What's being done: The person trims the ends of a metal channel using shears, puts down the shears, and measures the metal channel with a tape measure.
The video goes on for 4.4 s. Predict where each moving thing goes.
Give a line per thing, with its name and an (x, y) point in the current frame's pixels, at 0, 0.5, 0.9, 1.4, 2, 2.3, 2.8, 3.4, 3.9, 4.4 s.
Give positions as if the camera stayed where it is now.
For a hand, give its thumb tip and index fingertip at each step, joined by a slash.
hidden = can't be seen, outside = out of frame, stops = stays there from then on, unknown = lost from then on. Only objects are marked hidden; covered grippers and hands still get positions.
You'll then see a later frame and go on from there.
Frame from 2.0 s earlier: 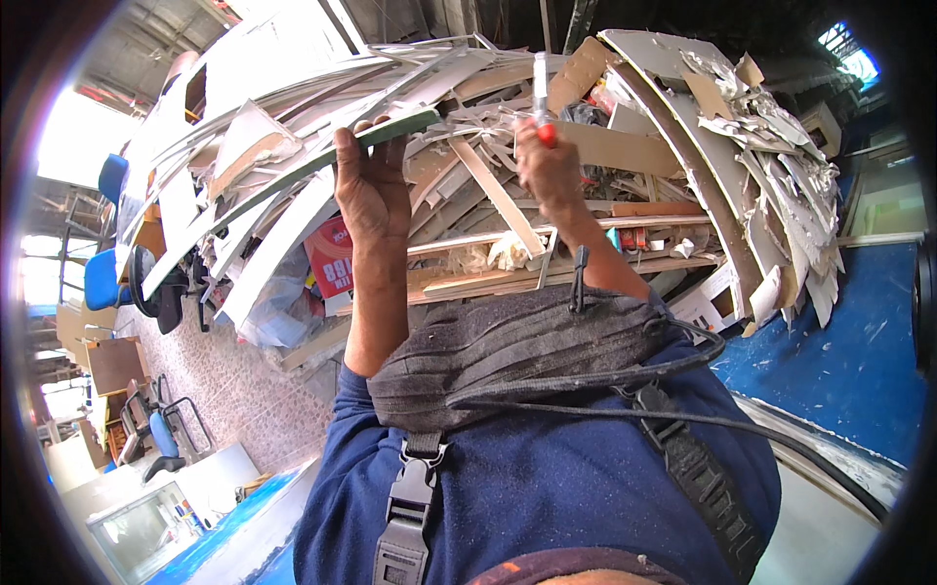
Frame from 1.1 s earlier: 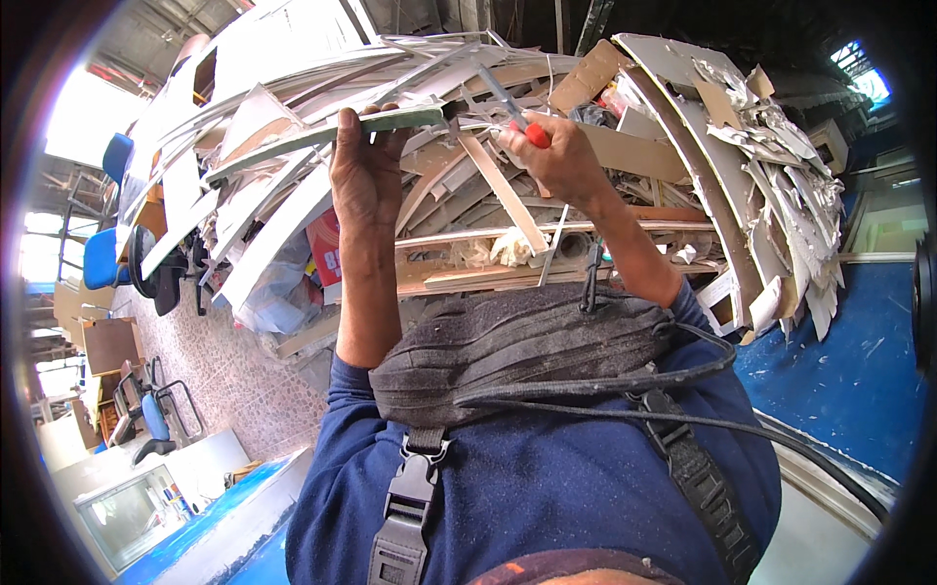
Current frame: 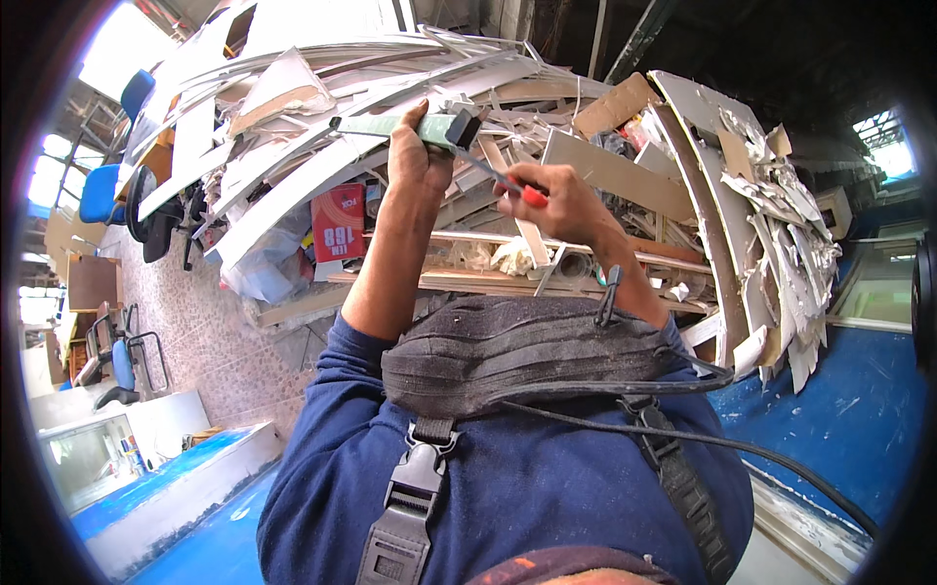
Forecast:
green metal channel: (410, 127) (436, 132) (403, 125) (420, 129) (428, 141) (433, 143) (426, 147) (426, 159) stops
red-handled metal shears: (512, 184) (529, 152) (537, 168) (531, 187) (519, 190) (520, 189) (522, 187) (509, 191) (516, 176) (501, 193)
left hand: (420, 96)/(428, 96) (422, 111)/(431, 109) (413, 104)/(417, 108) (428, 105)/(433, 110) (425, 121)/(432, 116) (423, 127)/(431, 123) (422, 128)/(431, 124) (421, 135)/(431, 143) (417, 144)/(427, 145) (417, 139)/(422, 147)
right hand: (501, 207)/(502, 190) (515, 168)/(524, 147) (526, 193)/(531, 182) (524, 212)/(531, 222) (507, 211)/(510, 221) (502, 209)/(512, 217) (510, 211)/(523, 212) (499, 213)/(499, 202) (503, 206)/(504, 195) (499, 215)/(509, 189)

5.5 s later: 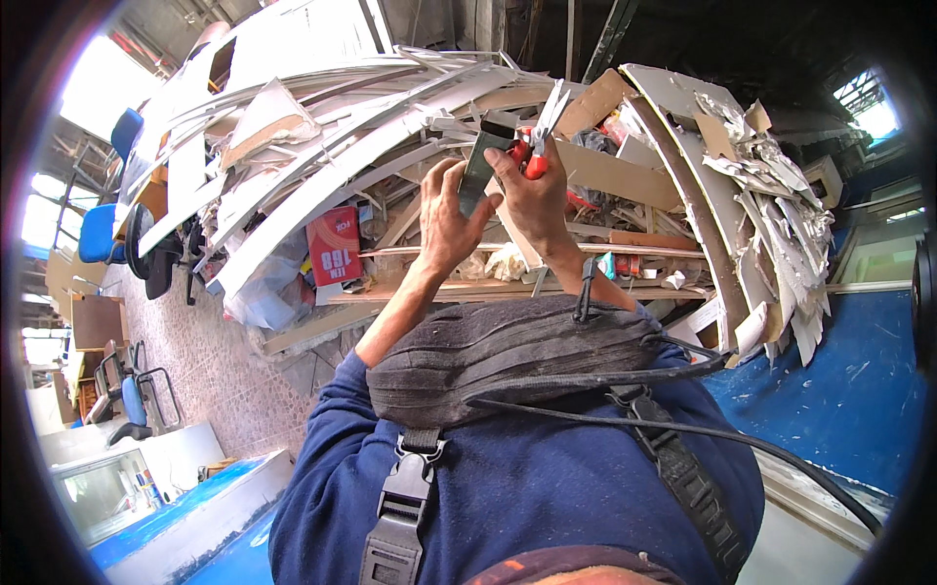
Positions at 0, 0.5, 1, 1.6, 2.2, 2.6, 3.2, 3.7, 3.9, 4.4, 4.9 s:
green metal channel: (480, 168) (422, 160) (416, 141) (352, 171) (359, 178) (361, 182) (386, 196) (389, 208) stops
red-handled metal shears: (536, 142) (584, 82) (567, 103) (567, 174) (563, 210) (558, 216) (572, 159) (566, 156) (571, 155) (576, 156) (565, 174)
left hand: (492, 192)/(467, 160) (459, 109)/(435, 93) (466, 124)/(439, 100) (432, 122)/(423, 99) (455, 131)/(440, 128) (460, 135)/(445, 133) (473, 159)/(465, 147) (478, 167)/(465, 158) (482, 166)/(469, 159) (485, 163)/(472, 149) (472, 158)/(459, 146)
right hand: (491, 152)/(511, 145) (575, 97)/(595, 73) (551, 114)/(563, 112) (549, 184)/(562, 163) (548, 219)/(555, 203) (542, 226)/(549, 208) (563, 170)/(581, 147) (558, 166)/(572, 140) (562, 164)/(576, 140) (564, 163)/(579, 140) (561, 172)/(576, 155)

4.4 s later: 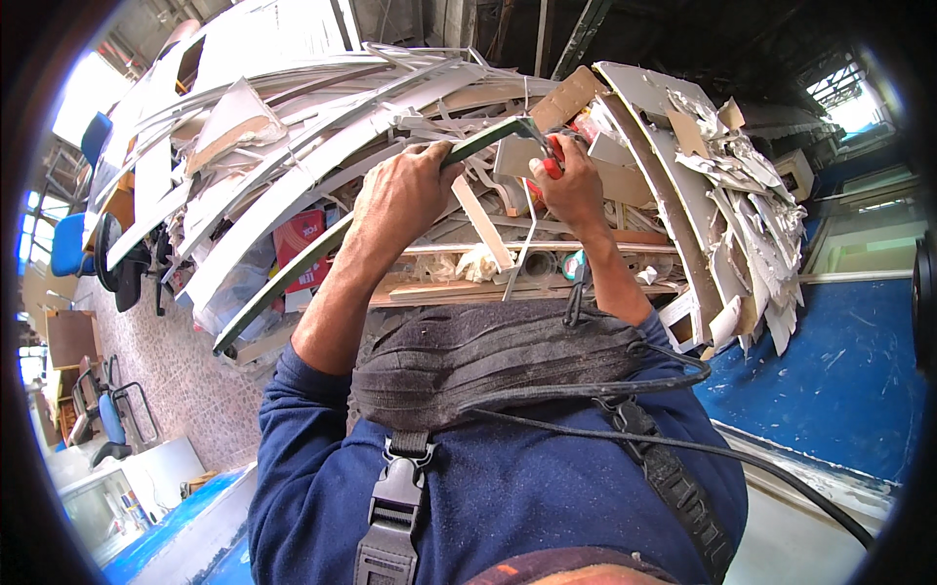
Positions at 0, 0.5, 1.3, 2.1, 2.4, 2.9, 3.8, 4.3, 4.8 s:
green metal channel: (363, 211) (362, 212) (323, 238) (347, 205) (356, 207) (356, 213) (375, 202) (376, 203) (363, 199)
red-handled metal shears: (549, 155) (539, 175) (533, 133) (558, 155) (560, 151) (547, 144) (531, 169) (530, 168) (559, 158)
left hand: (457, 165)/(444, 150) (444, 160)/(430, 147) (421, 174)/(417, 168) (438, 164)/(429, 145) (423, 170)/(417, 150) (427, 182)/(419, 165) (432, 192)/(427, 157) (435, 192)/(430, 157) (422, 188)/(415, 149)
right hand: (536, 162)/(552, 139) (535, 172)/(550, 156) (547, 142)/(553, 126) (545, 171)/(555, 148) (550, 161)/(567, 133) (550, 151)/(559, 115) (516, 186)/(514, 170) (515, 181)/(516, 176) (550, 163)/(564, 139)

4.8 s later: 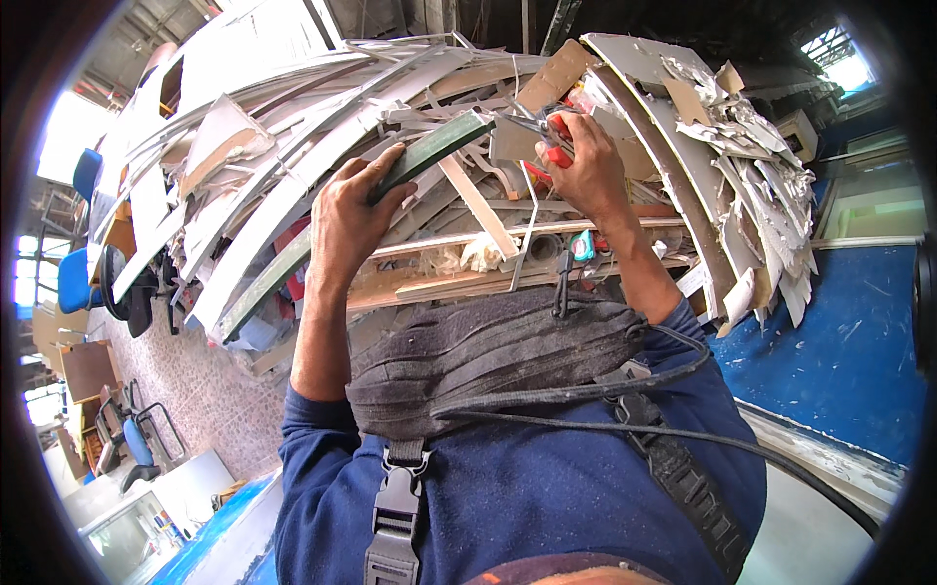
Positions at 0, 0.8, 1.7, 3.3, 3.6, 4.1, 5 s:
green metal channel: (351, 208) (353, 209) (353, 209) (349, 218) (364, 210) (403, 240) (381, 228)
red-handled metal shears: (553, 140) (546, 151) (537, 157) (536, 160) (557, 135) (533, 133) (567, 111)
left hand: (411, 188)/(400, 149) (404, 204)/(404, 157) (400, 212)/(403, 159) (403, 215)/(401, 164) (396, 198)/(392, 197) (411, 216)/(420, 249) (386, 214)/(388, 243)
right hand: (544, 147)/(557, 120) (531, 165)/(531, 139) (527, 170)/(531, 139) (535, 171)/(536, 142) (535, 153)/(547, 128) (524, 144)/(524, 111) (533, 140)/(540, 127)

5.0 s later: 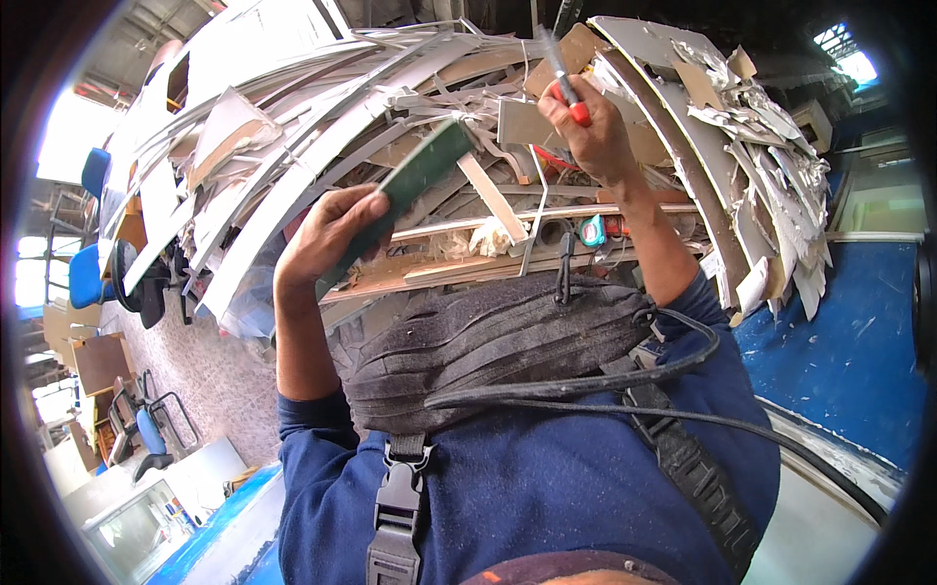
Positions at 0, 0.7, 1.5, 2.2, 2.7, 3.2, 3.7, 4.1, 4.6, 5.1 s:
green metal channel: (381, 212) (377, 153) (346, 143) (364, 161) (375, 161) (373, 159) (409, 142) (409, 139) (398, 143) (368, 168)
red-handled metal shears: (568, 91) (510, 179) (615, 57) (488, 148) (453, 180) (479, 130) (468, 177) (469, 165) (522, 109) (555, 106)
left hand: (385, 198)/(389, 227) (386, 182)/(375, 155) (354, 178)/(344, 163) (377, 181)/(369, 174) (367, 176)/(364, 150) (366, 171)/(358, 147) (403, 169)/(386, 141) (396, 165)/(378, 140) (410, 173)/(389, 148) (383, 179)/(383, 154)
right hand: (534, 121)/(542, 108) (502, 180)/(488, 199) (529, 78)/(559, 55) (480, 172)/(466, 155) (440, 218)/(434, 211) (451, 167)/(447, 174) (456, 195)/(440, 194) (450, 198)/(443, 200) (485, 135)/(490, 133) (530, 122)/(528, 85)

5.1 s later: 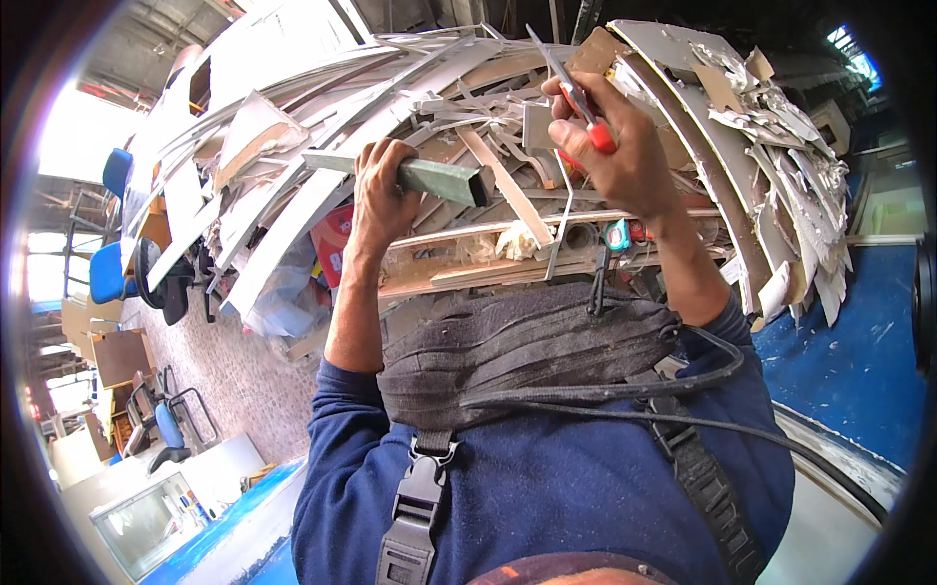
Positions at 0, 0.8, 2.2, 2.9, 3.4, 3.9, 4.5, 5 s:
green metal channel: (398, 171) (341, 189) (428, 204) (334, 217) (354, 211) (370, 221) (389, 194) (427, 183)
red-handled metal shears: (583, 113) (586, 100) (550, 189) (596, 251) (675, 221) (678, 230) (684, 225) (684, 225)
left hand: (412, 182)/(413, 157) (401, 169)/(406, 147) (442, 221)/(442, 207) (276, 164)/(311, 154) (251, 168)/(271, 168) (244, 206)/(266, 201) (263, 209)/(291, 203) (302, 189)/(322, 182)
right hand: (559, 128)/(556, 92) (579, 116)/(590, 93) (545, 213)/(537, 207) (572, 259)/(585, 242) (659, 218)/(691, 213) (670, 236)/(690, 231) (609, 232)/(624, 215) (553, 196)/(535, 195)

